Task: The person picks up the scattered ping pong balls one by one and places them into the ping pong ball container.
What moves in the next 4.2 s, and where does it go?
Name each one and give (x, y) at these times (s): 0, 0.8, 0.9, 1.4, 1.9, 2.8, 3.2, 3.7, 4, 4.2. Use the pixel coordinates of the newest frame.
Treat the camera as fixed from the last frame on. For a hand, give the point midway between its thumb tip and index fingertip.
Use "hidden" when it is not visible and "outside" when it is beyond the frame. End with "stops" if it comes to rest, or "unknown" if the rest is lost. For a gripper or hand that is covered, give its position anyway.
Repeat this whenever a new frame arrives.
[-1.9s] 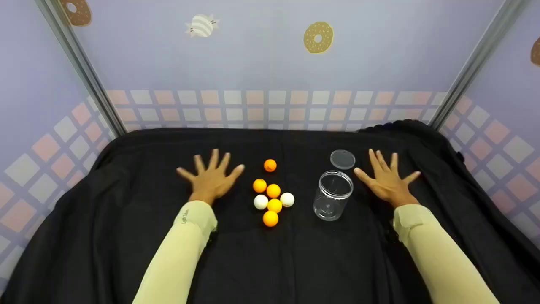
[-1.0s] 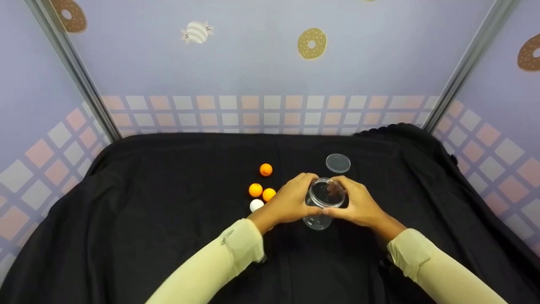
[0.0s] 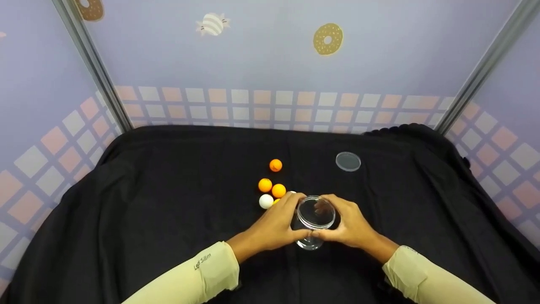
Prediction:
left hand: (307, 212) (307, 212) (307, 212) (307, 212) (306, 213) (284, 218) (279, 220) (280, 218) (282, 217) (285, 212)

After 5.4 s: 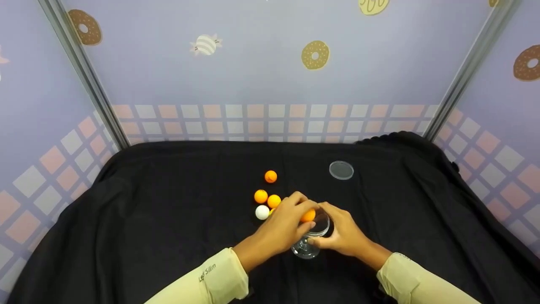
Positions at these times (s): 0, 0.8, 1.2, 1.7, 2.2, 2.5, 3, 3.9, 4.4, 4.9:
orange ping pong ball: (307, 215) (310, 218) (310, 218) (310, 219) (310, 218) (309, 219) (314, 240) stops
left hand: (313, 212) (316, 216) (315, 216) (315, 216) (315, 216) (316, 214) (315, 216) (299, 201) (278, 198) (269, 202)

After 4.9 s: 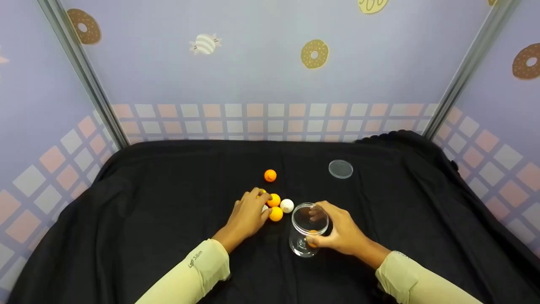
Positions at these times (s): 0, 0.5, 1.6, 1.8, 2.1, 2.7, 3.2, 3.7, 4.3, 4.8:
white ping pong ball: (264, 209) (263, 210) (262, 210) (265, 207) (273, 206) (289, 199) (303, 211) stops
left hand: (269, 200) (265, 205) (265, 208) (268, 203) (276, 201) (294, 196) (308, 207) (311, 209) unknown

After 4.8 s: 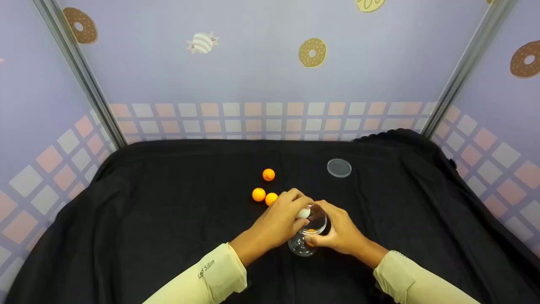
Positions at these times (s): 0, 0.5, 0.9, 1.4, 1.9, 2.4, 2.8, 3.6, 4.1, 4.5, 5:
white ping pong ball: (303, 213) (299, 230) stops
yellow-orange ping pong ball: (275, 213) (275, 213) (275, 213) (275, 213) (275, 213) (277, 212) (275, 214) (273, 208) (279, 197) (290, 200) (303, 212)
left hand: (308, 209) (308, 209) (307, 208) (296, 191) (281, 196) (279, 204) (278, 211) (276, 206) (285, 195) (296, 197) (309, 209)

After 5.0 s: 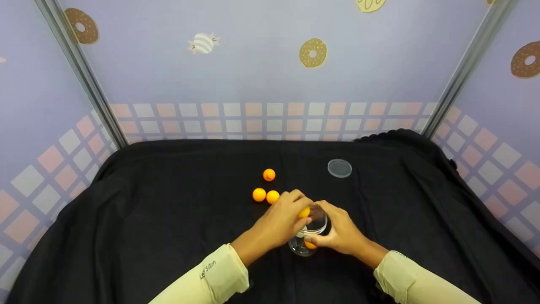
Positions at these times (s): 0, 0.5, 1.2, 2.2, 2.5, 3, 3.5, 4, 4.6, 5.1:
yellow-orange ping pong ball: (303, 212) (305, 215) (306, 215) (305, 217) (302, 239) stops
left hand: (309, 209) (312, 214) (313, 214) (312, 215) (312, 216) (312, 216) (312, 213) (301, 193) (292, 194) (289, 202)

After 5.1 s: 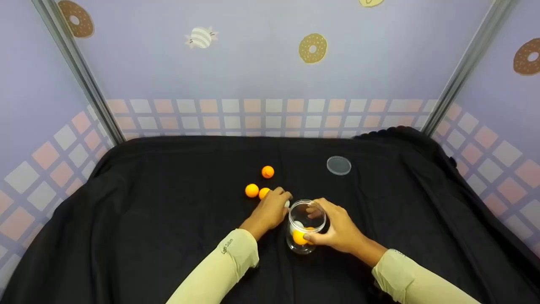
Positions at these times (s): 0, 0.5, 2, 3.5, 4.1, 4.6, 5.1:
white ping pong ball: (286, 203) (285, 205) (284, 195) (311, 210) (312, 211) (312, 211) (309, 224)
left hand: (287, 199) (286, 202) (288, 192) (315, 206) stops

